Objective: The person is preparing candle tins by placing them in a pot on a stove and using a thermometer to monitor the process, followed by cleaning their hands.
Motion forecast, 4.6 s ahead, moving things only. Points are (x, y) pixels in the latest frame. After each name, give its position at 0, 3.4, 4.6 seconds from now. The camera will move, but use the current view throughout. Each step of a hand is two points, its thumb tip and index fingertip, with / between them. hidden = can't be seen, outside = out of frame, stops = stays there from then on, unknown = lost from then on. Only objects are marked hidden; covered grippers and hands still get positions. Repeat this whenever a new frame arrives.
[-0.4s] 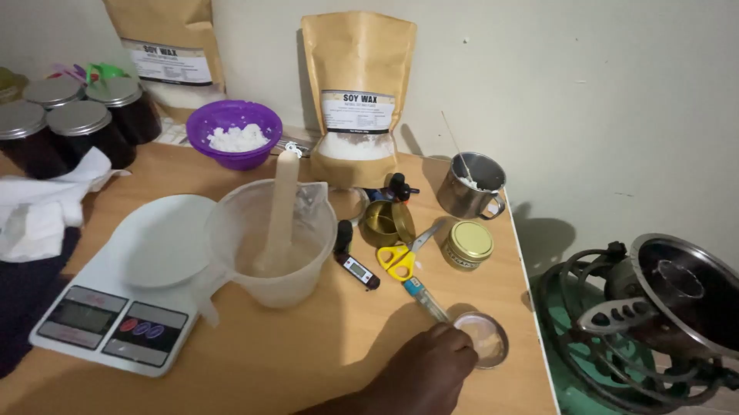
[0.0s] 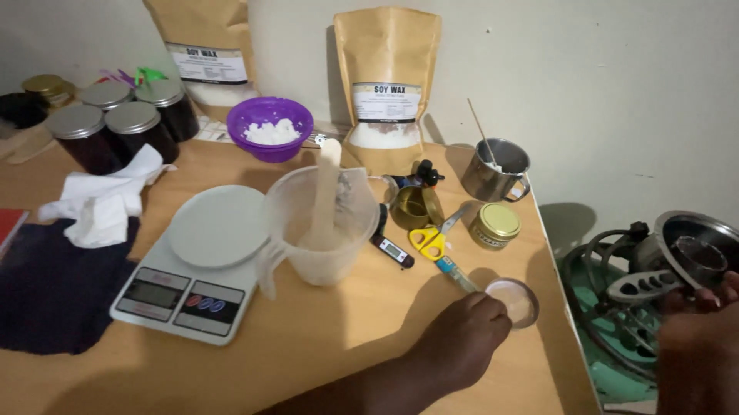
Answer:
shallow copper-toned tin lid: (512, 302) hidden (709, 286)
steel saucepan with gray handle: (691, 259) (728, 271) (721, 269)
left hand: (490, 335)/(496, 336) (629, 308)/(622, 279) (628, 309)/(622, 279)

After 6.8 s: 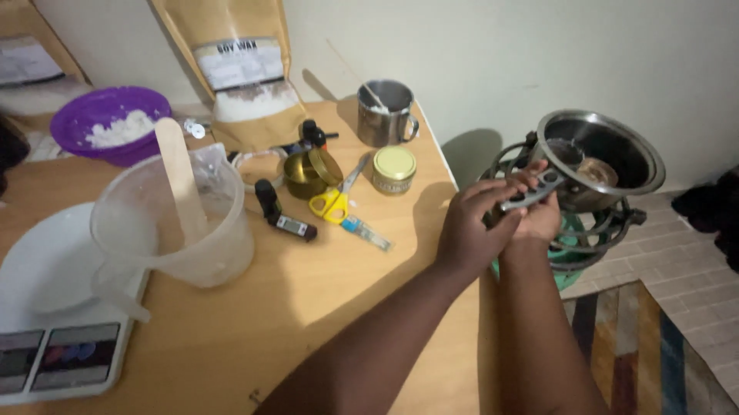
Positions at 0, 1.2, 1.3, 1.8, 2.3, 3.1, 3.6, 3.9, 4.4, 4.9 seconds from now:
left hand: (521, 208)/(516, 187) (519, 206)/(512, 187) (522, 206)/(507, 186) (520, 204)/(507, 178) (520, 197)/(509, 177) (517, 192)/(508, 176) (519, 194)/(508, 180) (519, 195)/(509, 179) (522, 201)/(512, 181) (526, 198)/(515, 182)
right hand: (553, 175)/(542, 163) (573, 171)/(555, 169) (569, 172)/(553, 179) (565, 171)/(562, 176) (568, 168)/(561, 182) (559, 163)/(558, 176) (562, 162)/(558, 173) (562, 164)/(558, 172) (566, 168)/(553, 159) (604, 188)/(577, 174)

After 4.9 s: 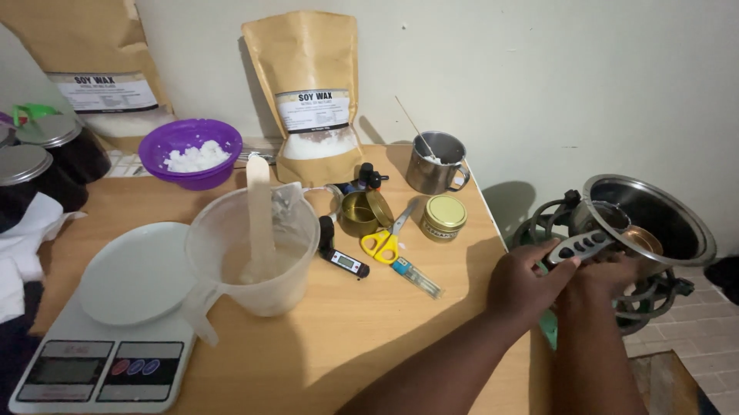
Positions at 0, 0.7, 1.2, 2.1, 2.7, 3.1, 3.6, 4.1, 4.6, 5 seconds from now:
black digital probe thermometer: (346, 263) (346, 263) (344, 263) (344, 245) (402, 196) (475, 167) outside (699, 192) (667, 201) (682, 185)
steel saucepan with gray handle: (642, 226) (624, 228) (637, 227) (641, 227) (642, 225) (648, 225) (639, 223) (625, 220) (606, 213) (620, 218)
left hand: (576, 261)/(560, 242) (567, 260)/(549, 251) (581, 267)/(559, 250) (581, 264)/(554, 246) (558, 260)/(539, 254) (573, 265)/(554, 261) (571, 255)/(545, 240) (569, 247)/(550, 239) (568, 250)/(573, 253) (569, 250)/(572, 253)
right hand: (646, 256)/(614, 238) (352, 280)/(361, 256) (367, 275)/(364, 254) (353, 250)/(364, 265) (422, 189)/(419, 213) (509, 151)/(490, 186) outside (721, 188)/(720, 187) (687, 195)/(688, 191) (707, 179)/(700, 178)

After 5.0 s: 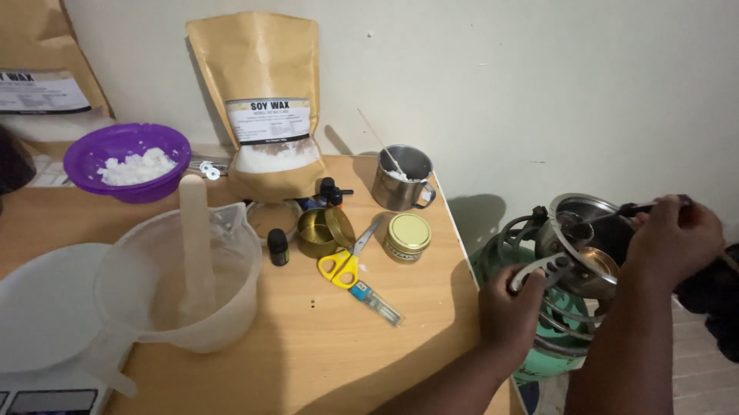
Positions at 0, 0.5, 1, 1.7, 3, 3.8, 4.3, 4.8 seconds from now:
black digital probe thermometer: (649, 207) (653, 207) (640, 207) (659, 213) (668, 208) (645, 208) (638, 210) (640, 212)
small round metal candle tin: (574, 227) (580, 224) (577, 222) (589, 221) (592, 227) (585, 225) stops
right hand: (673, 203)/(666, 201) (646, 197)/(656, 192) (648, 198)/(654, 196) (683, 205)/(683, 204) (681, 201)/(676, 200) (661, 202)/(666, 199) (652, 202)/(651, 201) (651, 203)/(654, 202)

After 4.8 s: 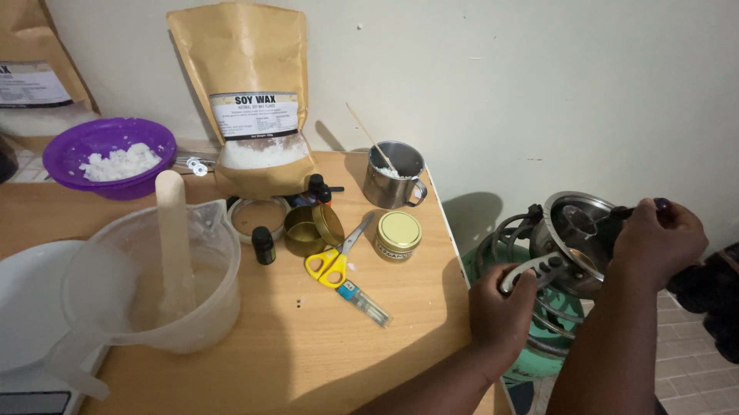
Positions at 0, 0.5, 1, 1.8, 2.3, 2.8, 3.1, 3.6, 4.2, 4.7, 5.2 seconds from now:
shallow copper-toned tin lid: (582, 262) (582, 262) (582, 262) (582, 262) (582, 262) (582, 262) (582, 262) (582, 262) (582, 262) (582, 262) (608, 266)
black digital probe thermometer: (637, 211) (641, 211) (633, 205) (634, 209) (665, 217) (647, 208) (644, 205) (706, 206) (650, 215) (647, 219) (690, 215)
small round metal candle tin: (577, 222) (577, 222) (569, 224) (587, 227) (608, 242) (600, 239) (587, 225) (573, 222) stops
right hand: (649, 203)/(652, 201) (653, 203)/(655, 205) (652, 198)/(644, 208) (647, 201)/(649, 199) (684, 207)/(683, 206) (664, 202)/(665, 200) (663, 198)/(658, 202) outside/(737, 203) (661, 199)/(668, 199) (659, 203)/(666, 206) (713, 197)/(702, 213)

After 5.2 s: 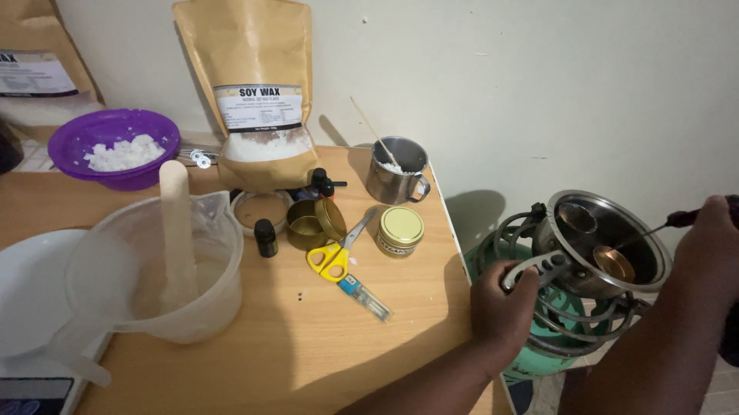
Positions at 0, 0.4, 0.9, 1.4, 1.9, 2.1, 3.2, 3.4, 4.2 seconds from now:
shallow copper-toned tin lid: (613, 263) (610, 254) (601, 253) (602, 263) (615, 268) (618, 269) (599, 265) (597, 265) (611, 259)
black digital probe thermometer: (696, 216) (672, 220) (669, 221) (657, 217) (652, 220) (650, 218) (665, 220) (658, 220) (670, 218)
right hand: (720, 198)/(709, 214) (689, 208)/(696, 206) (685, 208)/(697, 204) (671, 203)/(673, 207) (668, 205)/(668, 204) (668, 204)/(668, 204) (683, 207)/(685, 206) (676, 207)/(682, 208) (686, 204)/(693, 203)

